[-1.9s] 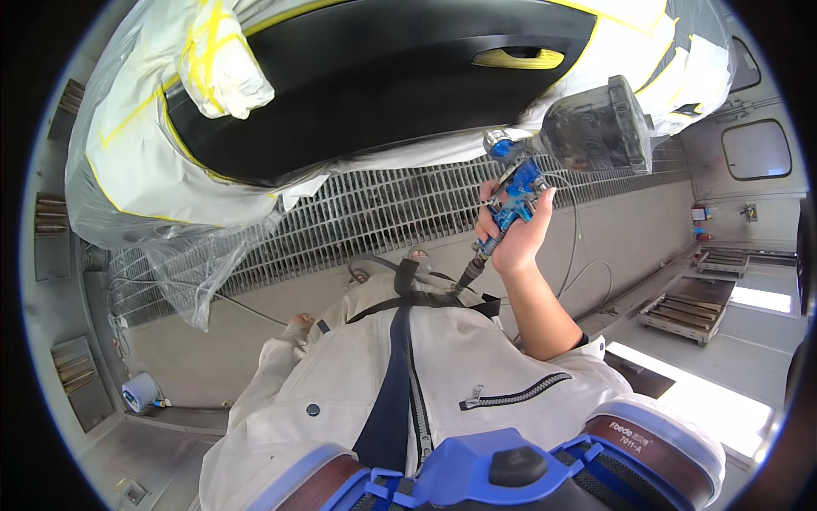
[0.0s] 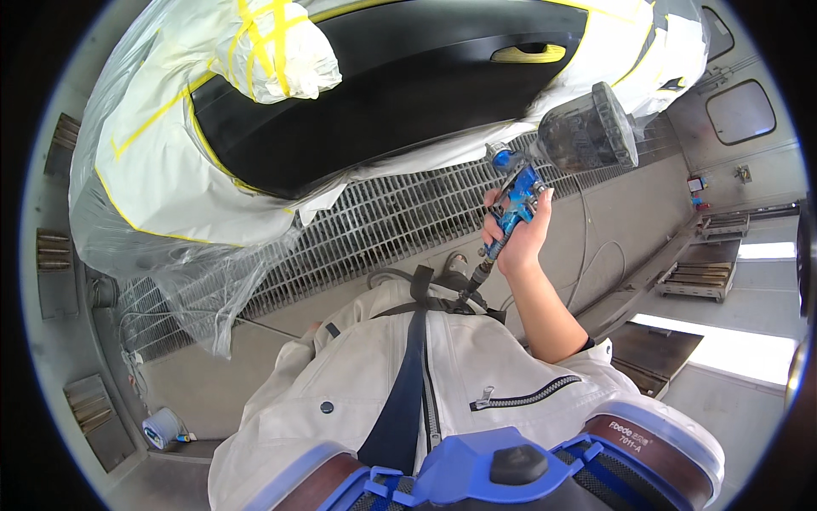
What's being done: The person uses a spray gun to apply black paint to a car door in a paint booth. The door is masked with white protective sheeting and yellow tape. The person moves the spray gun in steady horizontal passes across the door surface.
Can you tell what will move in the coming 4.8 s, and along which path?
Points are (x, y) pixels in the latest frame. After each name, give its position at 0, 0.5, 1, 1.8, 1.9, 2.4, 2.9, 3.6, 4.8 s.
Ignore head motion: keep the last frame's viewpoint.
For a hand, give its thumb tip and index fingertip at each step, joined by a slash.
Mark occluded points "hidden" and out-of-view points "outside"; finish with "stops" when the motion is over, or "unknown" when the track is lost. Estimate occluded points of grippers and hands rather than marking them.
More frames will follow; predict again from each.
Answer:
blue spray gun with grey cup: (526, 179) (558, 153) (583, 146) (604, 148) (604, 148) (602, 148) (600, 142) (590, 124) (541, 106)
pale yellow tack cloth: hidden hidden hidden hidden hidden hidden (415, 268) (542, 217) (476, 209)
black air hose: (457, 305) (510, 274) (550, 255) (570, 252) (571, 251) (573, 250) (490, 242) (587, 237) (488, 244)
right hand: (552, 189)/(506, 202) (582, 162)/(535, 171) (603, 152)/(574, 165) (622, 154)/(590, 161) (621, 154)/(590, 161) (619, 155)/(589, 161) (620, 147)/(582, 154) (613, 130)/(573, 144) (579, 114)/(521, 128)

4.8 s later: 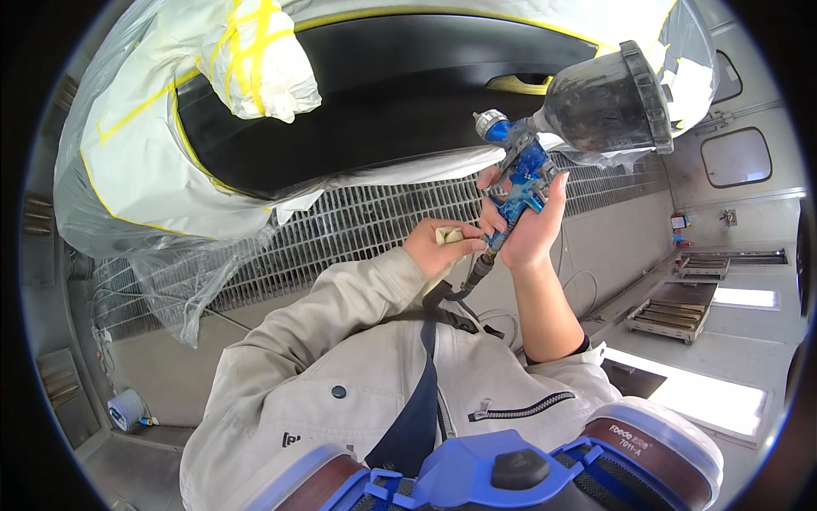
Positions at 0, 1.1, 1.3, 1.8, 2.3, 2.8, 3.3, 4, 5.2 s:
blue spray gun with grey cup: (529, 157) (530, 66) (512, 67) (505, 77) (521, 82) (518, 88) (515, 109) (533, 124) (549, 133)
pale yellow tack cloth: (446, 249) (402, 260) (398, 262) (393, 267) (392, 267) (390, 272) (377, 270) (362, 272) (382, 259)
black air hose: (449, 295) (469, 217) (469, 224) (461, 233) (457, 230) (458, 241) (454, 258) (442, 272) (460, 268)
left hand: (480, 247)/(482, 240) (422, 266)/(412, 262) (416, 267)/(409, 261) (410, 272)/(406, 266) (409, 272)/(407, 265) (404, 278)/(403, 271) (394, 277)/(392, 267) (377, 280)/(377, 270) (390, 267)/(392, 259)
right hand: (567, 171)/(502, 177) (555, 71)/(511, 89) (543, 70)/(495, 90) (533, 81)/(490, 103) (547, 85)/(508, 105) (548, 93)/(505, 115) (550, 111)/(500, 132) (562, 131)/(513, 146) (574, 141)/(530, 154)

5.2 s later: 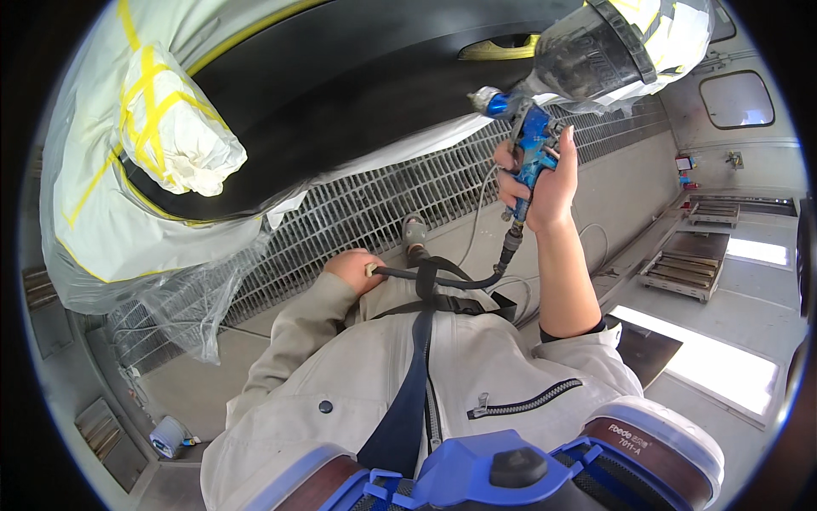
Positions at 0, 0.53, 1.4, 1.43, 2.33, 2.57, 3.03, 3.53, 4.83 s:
blue spray gun with grey cup: (536, 120) (531, 129) (535, 198) (536, 198) (573, 176) (590, 170) (588, 160) (587, 142) (588, 153)
pale yellow tack cloth: (371, 270) (443, 243) (322, 287) (316, 294) hidden hidden hidden (394, 358) (338, 313)
black air hose: (449, 282) (457, 294) (404, 333) (404, 332) (519, 307) (541, 296) (552, 285) stops
left hand: (380, 277)/(382, 267) (478, 240)/(479, 230) (316, 251)/(325, 253) (306, 261)/(314, 265) (348, 308)/(345, 308) (359, 305)/(355, 305) (384, 307)/(377, 309) (389, 341)/(385, 344) (328, 290)/(324, 292)
right hand: (569, 127)/(514, 150) (570, 142)/(501, 148) (571, 216)/(493, 214) (573, 215)/(495, 214) (602, 186)/(546, 192) (617, 181)/(564, 186) (614, 167)/(574, 186) (615, 148)/(566, 165) (614, 160)/(567, 175)

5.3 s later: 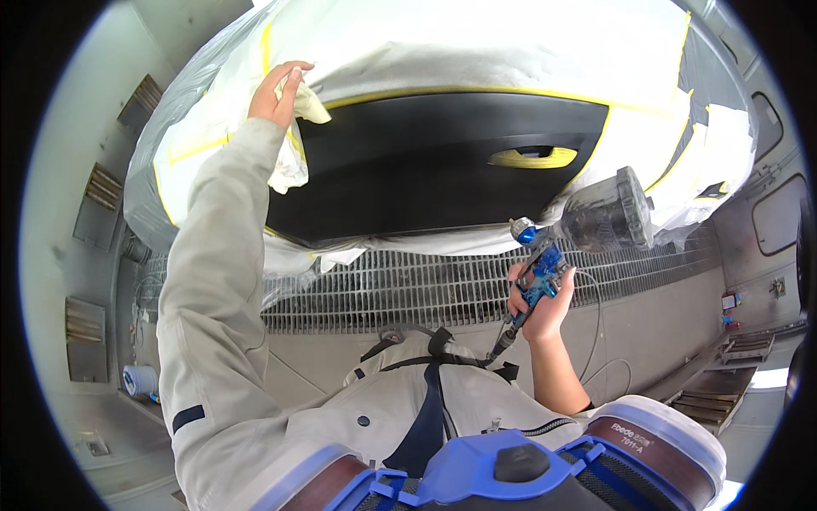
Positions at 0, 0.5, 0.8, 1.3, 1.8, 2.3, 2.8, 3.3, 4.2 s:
blue spray gun with grey cup: (549, 255) (524, 253) (494, 243) (513, 222) (520, 210) (554, 236) (553, 251) (546, 247) (537, 244)
pale yellow tack cloth: (306, 101) (321, 98) (327, 101) (316, 102) (292, 105) (289, 108) (295, 104) stops
black air hose: (483, 363) (447, 347) (425, 343) (448, 335) (513, 328) (519, 335) (506, 344) (498, 340) (490, 341)
left hand: (296, 73)/(309, 74) (318, 64)/(313, 75) (326, 66)/(319, 78) (313, 68)/(305, 70) (293, 73)/(288, 84) (290, 75)/(283, 86) (296, 73)/(287, 84) stops
right hand: (576, 264)/(524, 273) (552, 265)/(497, 268) (522, 255)/(471, 262) (539, 234)/(486, 234) (541, 223)/(500, 227) (577, 250)/(530, 245) (577, 260)/(523, 266) (574, 260)/(519, 264) (564, 255)/(513, 261)

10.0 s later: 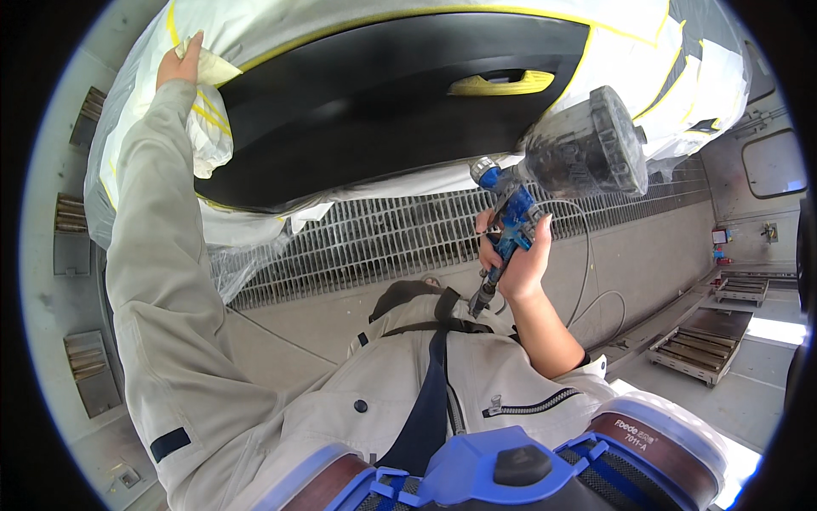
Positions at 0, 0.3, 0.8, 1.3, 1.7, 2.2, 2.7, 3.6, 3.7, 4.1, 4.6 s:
blue spray gun with grey cup: (521, 198) (519, 196) (516, 192) (513, 194) (519, 199) (533, 202) (535, 179) (453, 180) (434, 183) (382, 187) (490, 119)
pale yellow tack cloth: (214, 66) (214, 67) (215, 67) (207, 71) (201, 75) (231, 86) (430, 278) (390, 293) (382, 294) (361, 301) hidden
black air hose: (474, 314) (473, 313) (471, 309) (486, 308) (492, 313) (511, 321) (510, 319) (385, 350) (369, 352) (328, 353) (390, 331)
left hand: (201, 33)/(195, 49) (203, 33)/(195, 48) (203, 33)/(196, 48) (196, 35)/(197, 51) (188, 47)/(188, 58) (227, 44)/(232, 53) (457, 248)/(460, 241) (421, 281)/(428, 270) (413, 284)/(422, 275) (389, 292)/(403, 280) (364, 305)/(361, 299)
right hand: (555, 213)/(488, 224) (550, 210)/(488, 220) (550, 207)/(485, 218) (545, 211)/(485, 211) (545, 217)/(492, 208) (555, 226)/(526, 187) (565, 197)/(504, 176) (502, 195)/(427, 219) (483, 196)/(409, 225) (425, 206)/(362, 226) (575, 144)/(437, 146)

